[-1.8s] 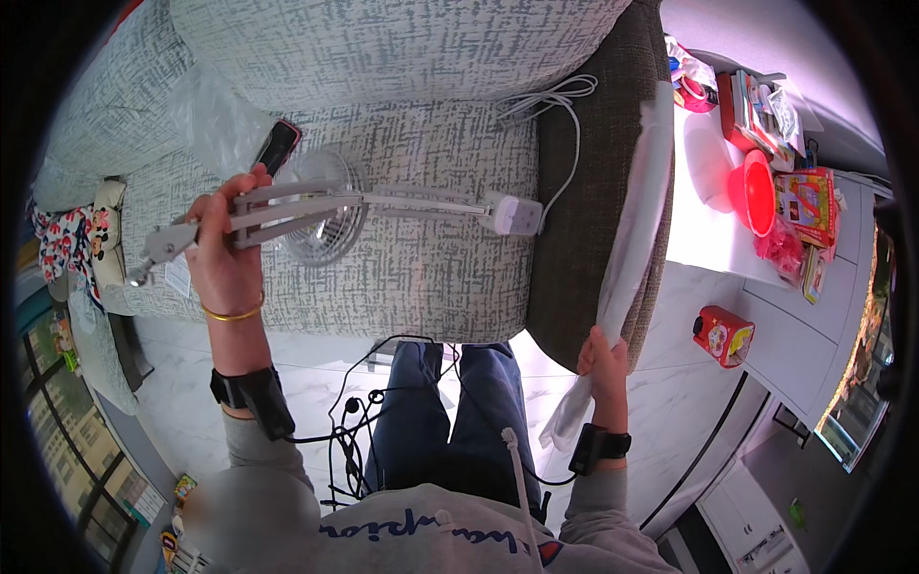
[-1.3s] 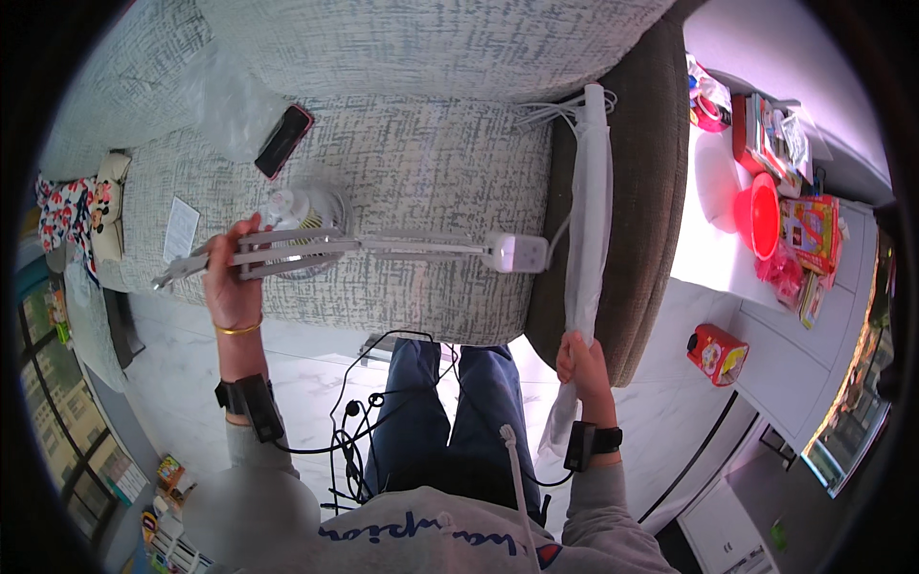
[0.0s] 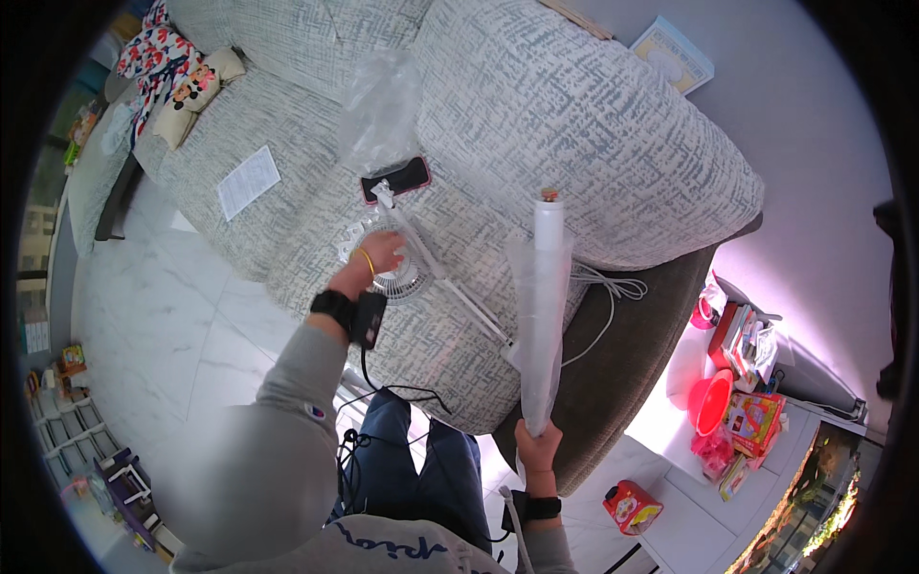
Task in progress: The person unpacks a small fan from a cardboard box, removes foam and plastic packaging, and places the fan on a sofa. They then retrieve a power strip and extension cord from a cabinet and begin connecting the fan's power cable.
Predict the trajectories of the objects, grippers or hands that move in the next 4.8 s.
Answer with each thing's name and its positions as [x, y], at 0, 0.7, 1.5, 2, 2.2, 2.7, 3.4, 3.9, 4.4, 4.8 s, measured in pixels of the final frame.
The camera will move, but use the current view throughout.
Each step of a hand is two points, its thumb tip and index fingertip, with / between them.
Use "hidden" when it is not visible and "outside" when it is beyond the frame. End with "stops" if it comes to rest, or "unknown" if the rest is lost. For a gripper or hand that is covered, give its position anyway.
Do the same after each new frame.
white fan pole: [543, 323] [319, 401] [355, 410] [276, 341] [294, 312] [315, 397] [335, 440] [360, 561] [378, 566] outside
long clear plastic sleeve: [540, 352] [370, 366] [393, 369] [640, 316] [586, 265] stops
left hand: [407, 254]/[402, 239] [183, 293]/[207, 293] [174, 339]/[191, 325] [143, 362]/[158, 366] [152, 388]/[164, 383] [185, 380]/[193, 382] [212, 435]/[218, 446] outside outside [379, 570]/[364, 573]
right hand: [520, 422]/[525, 415] [476, 454]/[490, 432] [573, 422]/[556, 408] [749, 422]/[747, 406] [682, 391]/[698, 372] [442, 423]/[439, 377] [574, 353]/[563, 341] [461, 385]/[459, 383] [456, 400]/[451, 400] [429, 447]/[419, 419]

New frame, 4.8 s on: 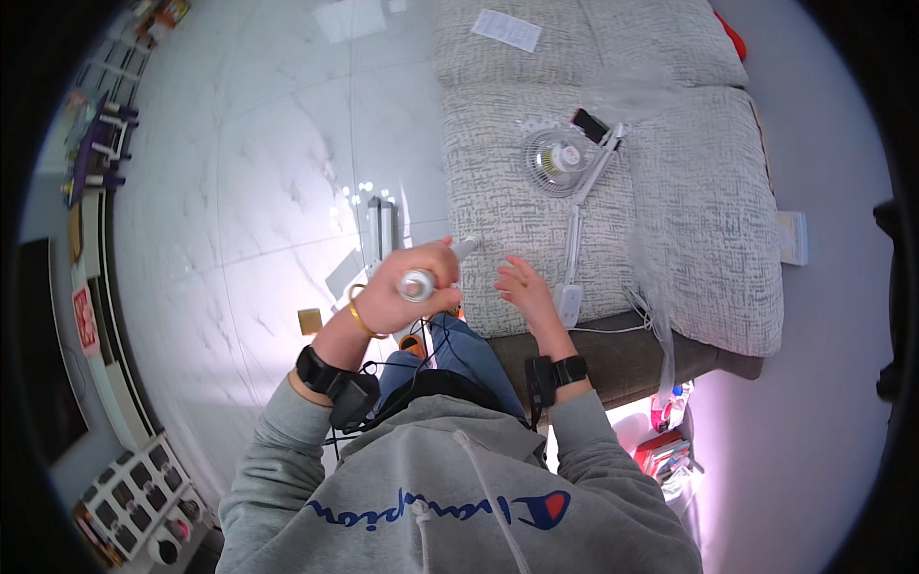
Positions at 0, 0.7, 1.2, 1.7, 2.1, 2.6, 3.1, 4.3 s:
white fan pole: [442, 264] [581, 254] [572, 275] [578, 254] [589, 236] stops
clear bag of white plastic parts: [534, 128] [534, 128] [534, 128] [538, 126] [515, 83] [542, 87] [546, 118] [539, 237]
left hand: [456, 303]/[437, 294] [546, 229]/[559, 199] [504, 137]/[500, 130] [525, 133]/[521, 134] [493, 88]/[495, 89] [514, 96]/[520, 99] [522, 95]/[524, 103] [520, 277]/[511, 276]
right hand: [503, 279]/[508, 258] [555, 256]/[560, 260] [566, 259]/[568, 274] [575, 242]/[585, 253] [592, 228]/[603, 229] [542, 128]/[538, 131] [543, 167]/[536, 173] [522, 278]/[516, 276]

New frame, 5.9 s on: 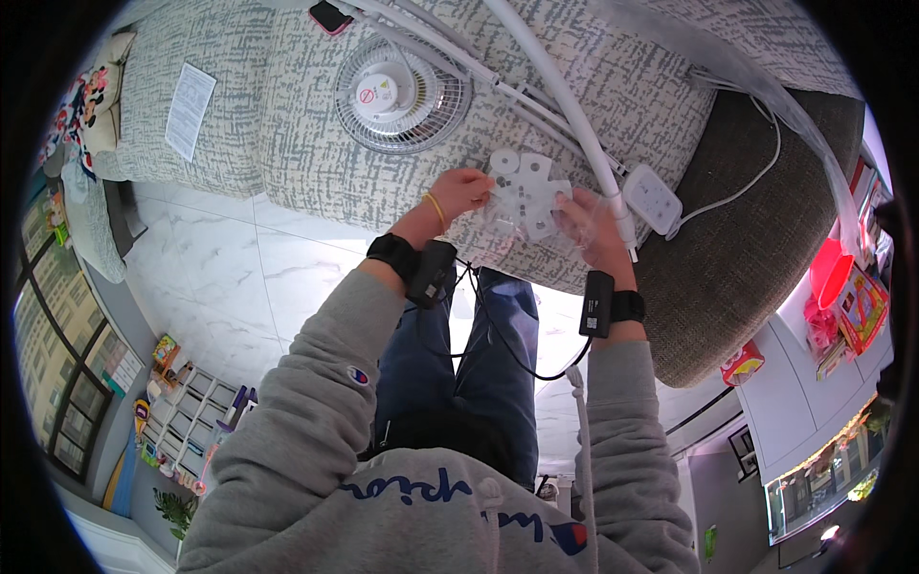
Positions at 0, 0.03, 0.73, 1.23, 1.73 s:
clear bag of white plastic parts: [527, 194] [528, 194] [502, 169] stops
black phone in red case: [330, 16] [330, 16] [330, 16] outside [323, 7]
left hand: [489, 183]/[491, 184] [486, 181]/[489, 183] [438, 180]/[434, 161] [358, 37]/[334, 10] [355, 57]/[337, 24]
right hand: [563, 199]/[560, 196] [564, 199]/[559, 196] [550, 180]/[555, 172] [559, 216]/[556, 206] [464, 238]/[468, 225]

